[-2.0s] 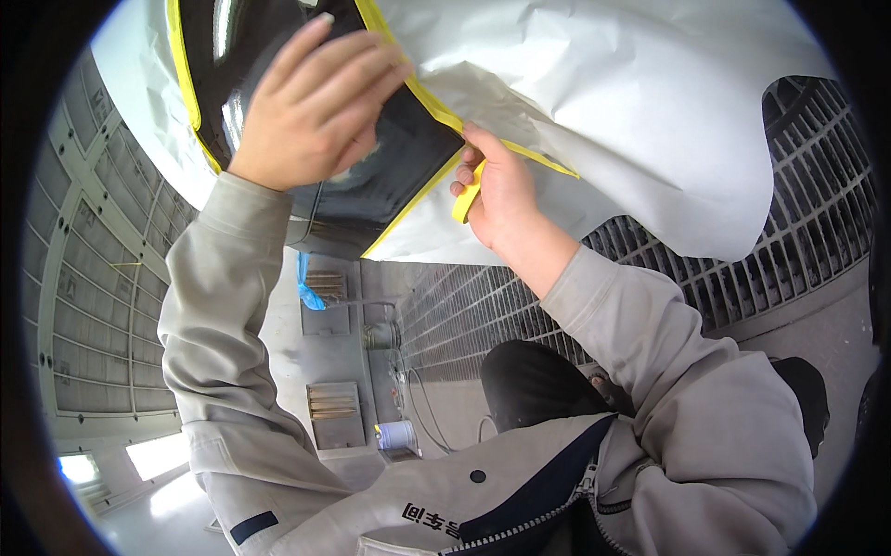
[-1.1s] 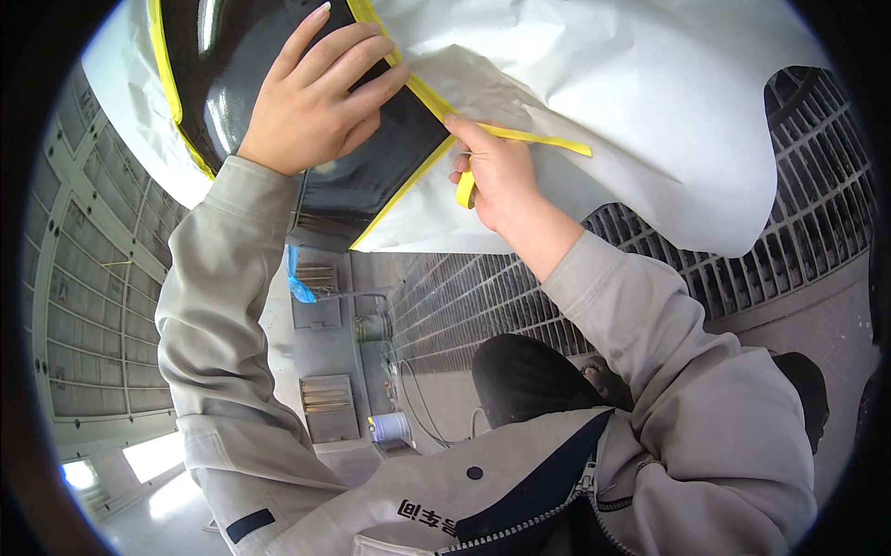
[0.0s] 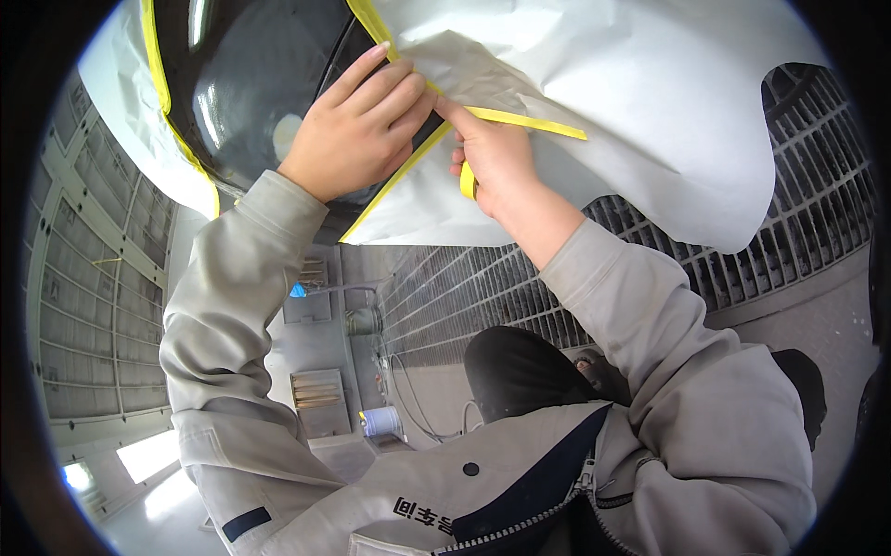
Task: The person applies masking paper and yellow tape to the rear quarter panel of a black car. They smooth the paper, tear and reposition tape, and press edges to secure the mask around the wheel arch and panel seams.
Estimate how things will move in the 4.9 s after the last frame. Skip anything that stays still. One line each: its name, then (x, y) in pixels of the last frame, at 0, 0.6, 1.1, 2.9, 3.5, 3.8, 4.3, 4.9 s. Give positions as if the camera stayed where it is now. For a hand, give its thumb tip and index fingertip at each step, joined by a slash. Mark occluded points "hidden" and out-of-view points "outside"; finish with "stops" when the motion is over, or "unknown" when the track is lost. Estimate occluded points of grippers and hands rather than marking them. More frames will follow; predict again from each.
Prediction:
yellow masking tape roll: (468, 179) (476, 184) (486, 201) (460, 77) (553, 140) (525, 203) (481, 282) (513, 287)
left hand: (397, 130)/(437, 91) (407, 130)/(441, 97) (429, 158)/(452, 112) (599, 272)/(608, 256) (563, 227)/(566, 214) (513, 208)/(519, 199) (477, 293)/(477, 283) (484, 337)/(470, 337)
right hand: (439, 100)/(448, 115) (455, 112)/(456, 121) (469, 118)/(470, 139) (378, 70)/(400, 7) (501, 155)/(494, 101) (514, 212)/(512, 168) (482, 300)/(453, 267) (514, 312)/(504, 306)

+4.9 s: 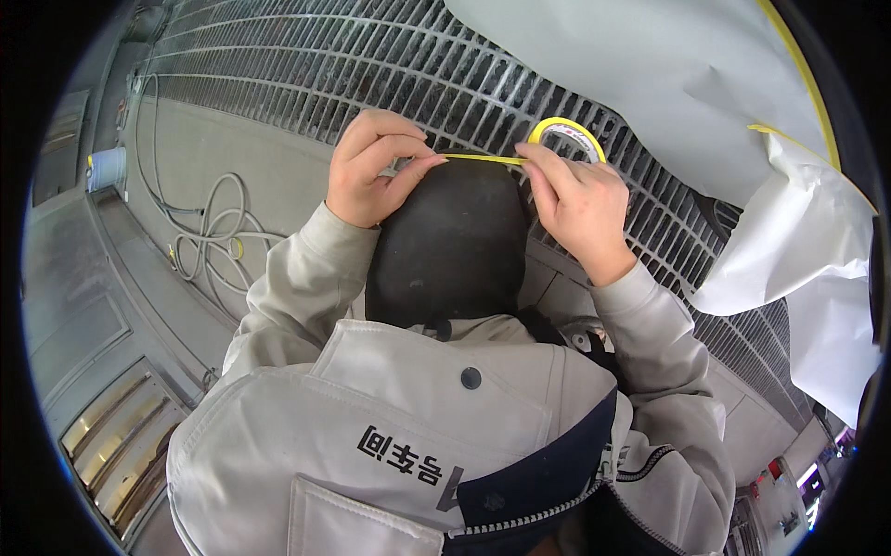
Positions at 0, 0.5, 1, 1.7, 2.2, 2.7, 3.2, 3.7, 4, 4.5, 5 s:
yellow masking tape roll: (567, 149) (730, 308) (694, 405) (678, 405) (683, 403) (684, 420) (681, 421) (679, 423) (677, 426) (651, 415) (805, 366)
left hand: (441, 155)/(428, 146) (665, 271)/(662, 258) (668, 356)/(677, 353) (667, 364)/(669, 360) (688, 368)/(708, 376) (673, 369)/(687, 370) (659, 335)/(678, 339) (640, 268)/(654, 273) (593, 160)/(605, 162) (521, 50)/(530, 49) (727, 235)/(749, 236)
right hand: (525, 166)/(523, 149) (712, 306)/(717, 297) (674, 399)/(684, 398) (665, 409)/(672, 405) (671, 406)/(678, 402) (665, 417)/(685, 412) (662, 417)/(683, 413) (659, 419)/(682, 415) (659, 422)/(680, 417) (653, 428)/(655, 420) (780, 366)/(804, 356)

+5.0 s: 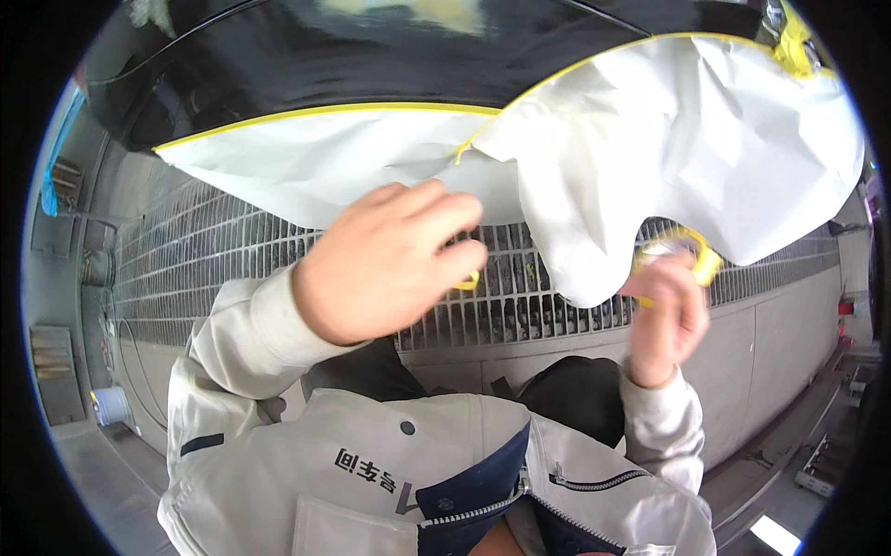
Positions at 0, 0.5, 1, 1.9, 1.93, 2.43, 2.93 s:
yellow masking tape roll: (678, 261) (476, 192) (599, 114) (624, 131) stops
left hand: (439, 272)/(443, 259) (322, 231)/(311, 222) (238, 131)/(226, 142) (224, 127)/(203, 131) (220, 127)/(196, 131) (310, 131)/(242, 111) (352, 127)/(276, 106)
right hand: (650, 290)/(662, 257) (417, 257)/(400, 223) (509, 132)/(514, 123) (535, 119)/(546, 121) stops

